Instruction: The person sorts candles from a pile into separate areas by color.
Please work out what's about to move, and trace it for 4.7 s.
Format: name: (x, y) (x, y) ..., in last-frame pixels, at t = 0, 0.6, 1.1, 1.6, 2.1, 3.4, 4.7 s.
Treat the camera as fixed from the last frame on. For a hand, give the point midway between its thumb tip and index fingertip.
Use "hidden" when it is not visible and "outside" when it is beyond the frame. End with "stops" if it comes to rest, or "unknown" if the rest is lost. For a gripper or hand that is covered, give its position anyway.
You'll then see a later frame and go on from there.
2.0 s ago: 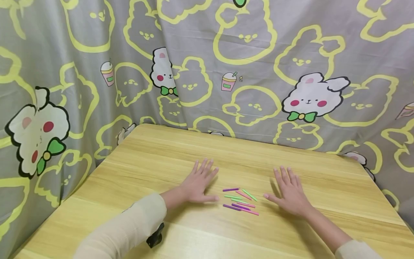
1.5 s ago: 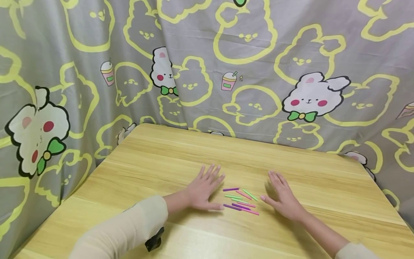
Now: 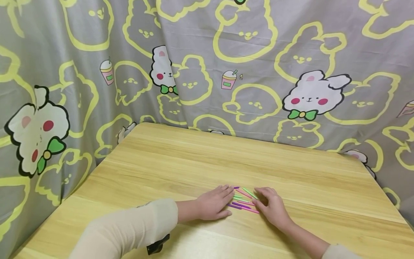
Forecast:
green candle: (250, 194) (250, 194) (250, 193) (250, 193) (250, 193) (252, 190) (259, 180)
right hand: (255, 197) (257, 201) (257, 201) (258, 199) (257, 199) (259, 196) (267, 184)

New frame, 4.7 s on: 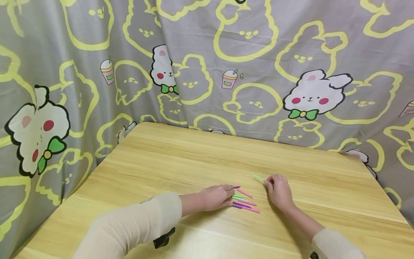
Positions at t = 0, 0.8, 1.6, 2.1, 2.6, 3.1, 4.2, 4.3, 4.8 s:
green candle: (260, 180) (266, 173) stops
left hand: (234, 199) (234, 199) (234, 199) (234, 199) (234, 199) (233, 198) (229, 216) stops
right hand: (268, 184) (274, 178) (274, 179) (274, 179) (275, 178) (275, 178) (264, 182) (261, 184) (249, 192)

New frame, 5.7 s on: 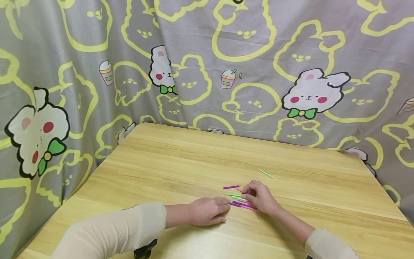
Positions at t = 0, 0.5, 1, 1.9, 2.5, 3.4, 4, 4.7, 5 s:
green candle: (234, 195) (233, 195) (232, 194) (232, 192) (233, 193) (234, 190) (243, 187) (251, 181) (255, 178)
right hand: (243, 197) (242, 197) (240, 196) (239, 196) (239, 196) (242, 193) (249, 189) (259, 184) (262, 182)

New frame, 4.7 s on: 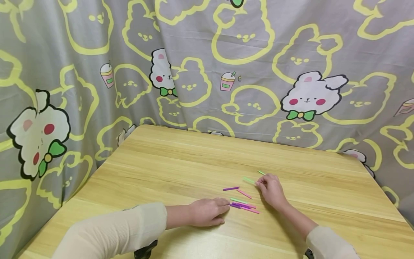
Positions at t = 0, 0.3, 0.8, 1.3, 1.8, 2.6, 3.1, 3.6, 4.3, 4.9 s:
green candle: (250, 182) (254, 180) (261, 178) (264, 177) stops
right hand: (258, 185) (261, 183) (268, 181) (272, 181) (272, 182) (272, 178) (268, 179) (267, 182) (261, 190) (255, 197)

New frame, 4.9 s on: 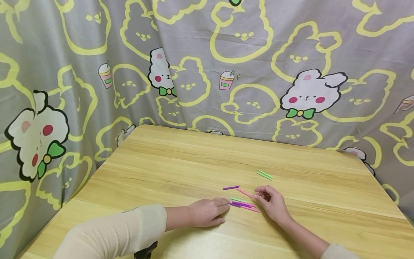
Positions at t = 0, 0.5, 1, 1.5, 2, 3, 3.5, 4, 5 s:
right hand: (255, 196) (252, 200) (250, 203) stops

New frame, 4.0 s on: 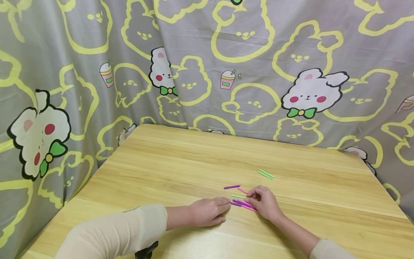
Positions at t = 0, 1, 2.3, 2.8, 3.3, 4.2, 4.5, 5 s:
green candle: (239, 196) (241, 195) (243, 191) (248, 187) (256, 175) (263, 176) stops
right hand: (248, 200) (249, 199) (252, 196) (256, 191) (263, 180) (272, 181) stops

